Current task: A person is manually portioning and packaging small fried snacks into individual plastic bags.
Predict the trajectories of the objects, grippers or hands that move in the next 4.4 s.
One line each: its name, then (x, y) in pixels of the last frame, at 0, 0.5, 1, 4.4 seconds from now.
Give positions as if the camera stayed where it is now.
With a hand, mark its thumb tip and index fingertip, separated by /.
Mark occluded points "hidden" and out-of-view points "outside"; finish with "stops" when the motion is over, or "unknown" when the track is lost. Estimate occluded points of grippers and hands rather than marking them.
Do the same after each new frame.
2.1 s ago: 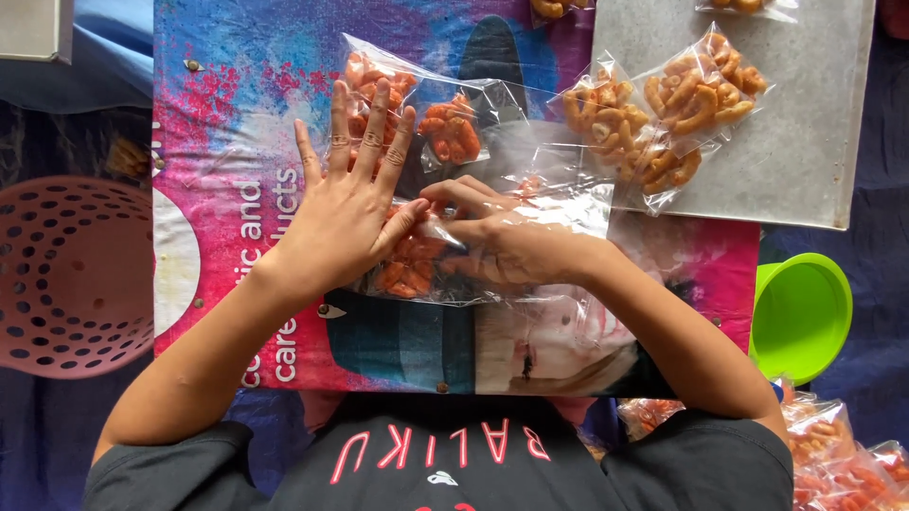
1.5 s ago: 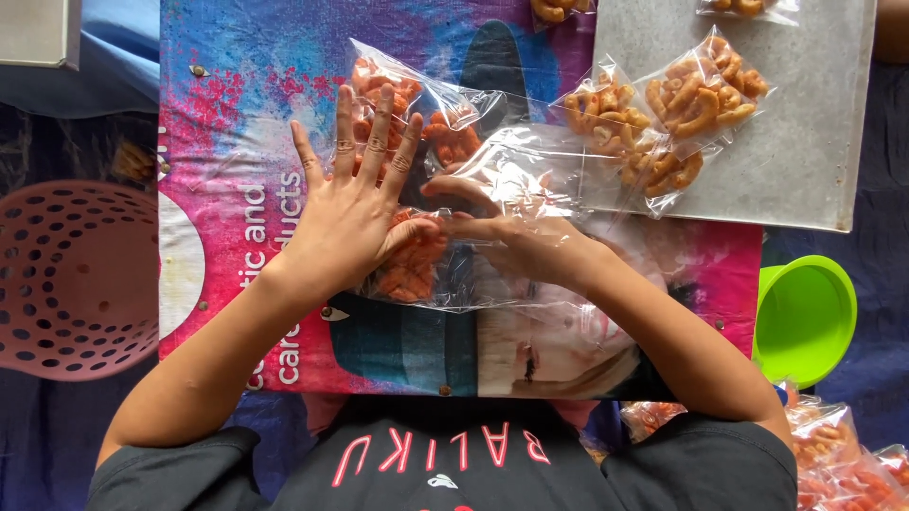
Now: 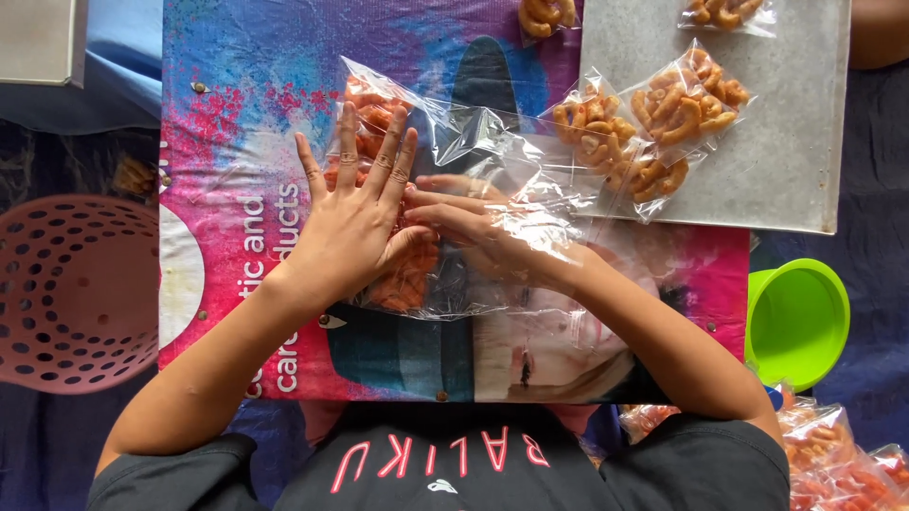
large clear plastic bag of red snack packets: (473, 210) (471, 208) (468, 208) (450, 212)
small packet of red snacks: (416, 206) (418, 209) (414, 209) (404, 219)
small packet of red snacks: hidden (511, 208) (462, 169) (414, 183)
left hand: (438, 230)/(415, 131) (442, 232)/(417, 132) (442, 231)/(422, 133) outside/(329, 11)
right hand: (436, 231)/(408, 212) (519, 245)/(495, 180) (452, 227)/(429, 169) (428, 242)/(435, 155)

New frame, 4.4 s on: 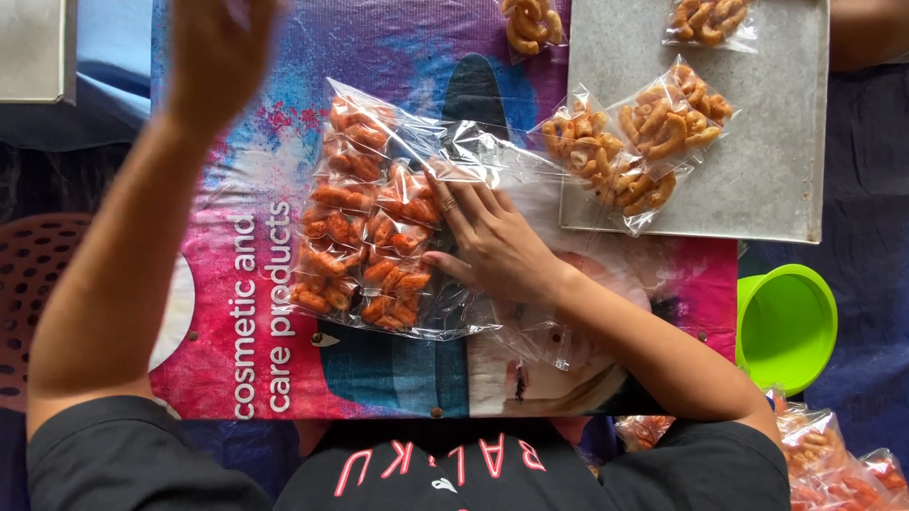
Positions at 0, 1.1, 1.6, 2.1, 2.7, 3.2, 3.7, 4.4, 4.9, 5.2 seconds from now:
small packet of red snacks: hidden (559, 205) (659, 239) (495, 224) (446, 198) (439, 182) (432, 167) (436, 161) (440, 173) (437, 170)
left hand: (302, 2)/(320, 37) (547, 259)/(531, 114) (550, 298)/(572, 296) (547, 263)/(550, 264) (576, 317)/(570, 322) (441, 179)/(500, 147) (435, 157)/(441, 131) (437, 157)/(449, 120) (456, 160)/(465, 142) (460, 163)/(471, 149)
right hand: (422, 259)/(428, 175) (580, 239)/(581, 158) (650, 269)/(623, 222) (514, 260)/(476, 232) (465, 176)/(485, 185) (462, 199)/(459, 183) (457, 186)/(478, 195) (466, 166)/(462, 146) (449, 189)/(458, 153) (456, 182)/(455, 162)

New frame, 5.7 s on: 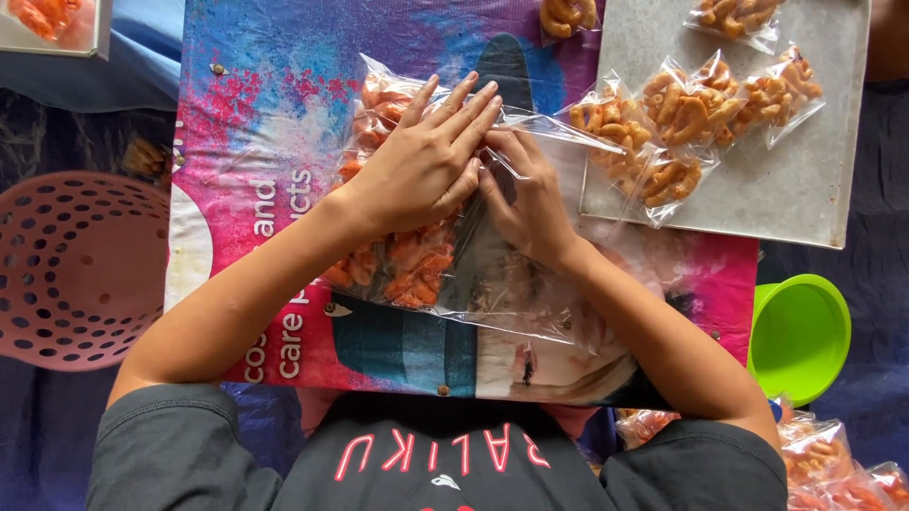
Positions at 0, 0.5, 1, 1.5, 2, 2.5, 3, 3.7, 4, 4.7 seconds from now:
large clear plastic bag of red snack packets: (469, 207) (465, 209) (462, 206) (462, 205) (461, 206) (460, 205) (466, 211) (459, 217) (420, 177) (335, 96)
small packet of red snacks: (457, 138) (453, 133) (450, 133) (446, 131) (447, 129) (453, 131) (459, 141) (437, 145) (433, 119) (320, 11)
left hand: (483, 165)/(504, 98) (462, 158)/(454, 84) (468, 164)/(482, 91) (470, 169)/(490, 96) (468, 171)/(498, 107) (468, 167)/(498, 109) (475, 170)/(487, 99) (451, 219)/(460, 146) (410, 191)/(445, 124) (396, 140)/(395, 73)
right hand: (481, 166)/(474, 138) (480, 186)/(471, 168) (470, 222)/(452, 191) (484, 210)/(467, 196) (477, 196)/(469, 160) (480, 225)/(458, 195) (482, 228)/(451, 223) (476, 208)/(448, 165) (538, 246)/(502, 190) (428, 411)/(382, 367)

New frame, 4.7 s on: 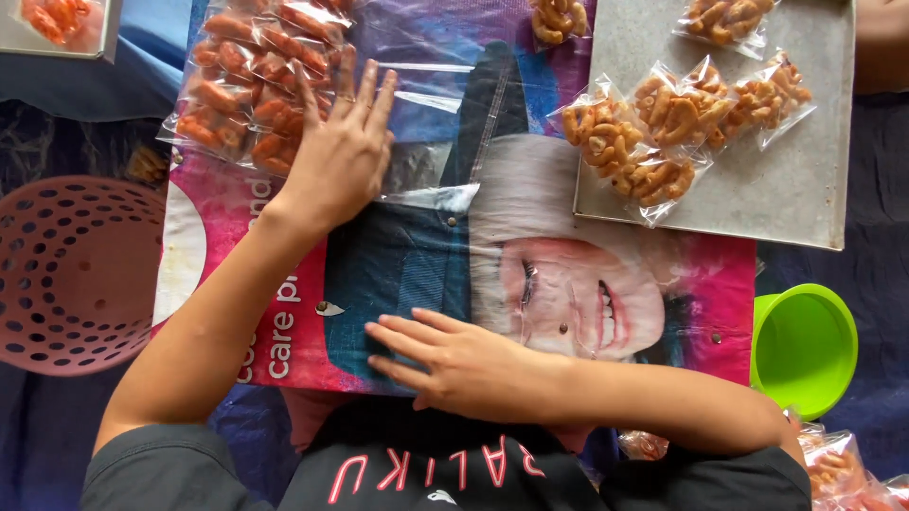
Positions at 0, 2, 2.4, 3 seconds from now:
large clear plastic bag of red snack packets: (334, 92) (320, 72) stops
small packet of golden snacks: (680, 106) (680, 106) (680, 106) (648, 125)
small packet of golden snacks: (723, 17) (723, 17) (723, 17) (638, 47)
small packet of golden snacks: (766, 97) (766, 97) (766, 97) (699, 123)
left hand: (392, 135)/(392, 70) (275, 386)/(259, 376) stops
right hand: (420, 408)/(374, 360) (695, 51)/(672, 34) (749, 5)/(741, 1) (670, 30)/outside

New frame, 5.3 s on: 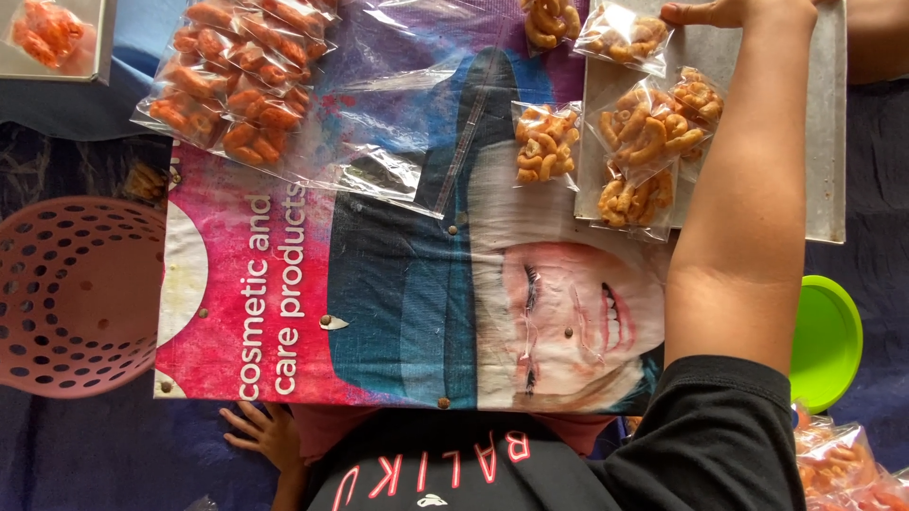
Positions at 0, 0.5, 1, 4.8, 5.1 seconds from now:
left hand: (278, 397)/(258, 391) (279, 396)/(259, 390) (278, 396)/(258, 392) (61, 434)/(60, 419) (96, 392)/(67, 339)
right hand: (678, 1)/outside (651, 36)/(736, 19) (641, 0)/outside unknown

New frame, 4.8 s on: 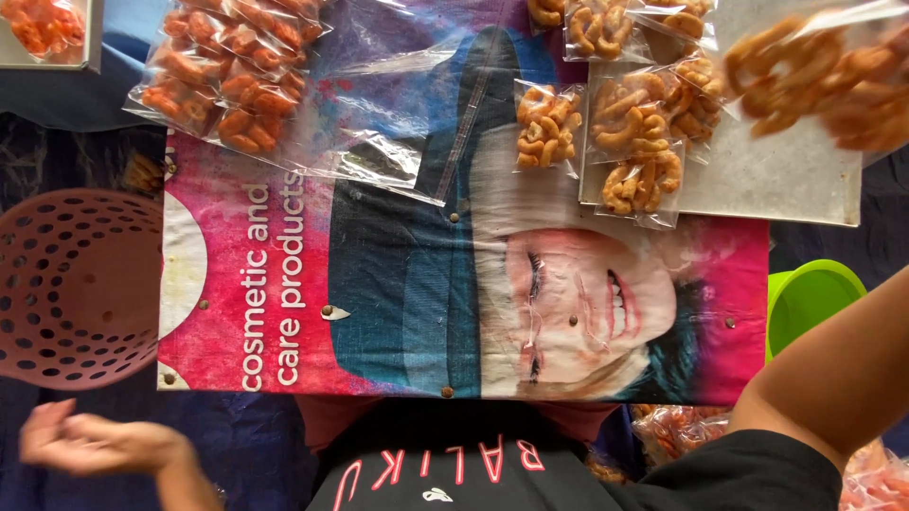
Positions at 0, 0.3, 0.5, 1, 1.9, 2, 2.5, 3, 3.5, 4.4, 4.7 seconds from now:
small packet of golden snacks: hidden (557, 179) (519, 178) (509, 192) (474, 243) (474, 243) (484, 267) (484, 287) (490, 294) (459, 209) (460, 216)
small packet of golden snacks: hidden (630, 191) (585, 186) (559, 190) stops
left hand: (68, 422)/(68, 407) (98, 380)/(67, 327) (359, 280)/(359, 246) (511, 222)/(501, 97) (486, 243)/(502, 211) (487, 234)/(503, 211) (486, 223)/(508, 199) (497, 253)/(513, 241) (494, 257)/(516, 238) (431, 181)/(458, 160) (435, 181)/(461, 162)

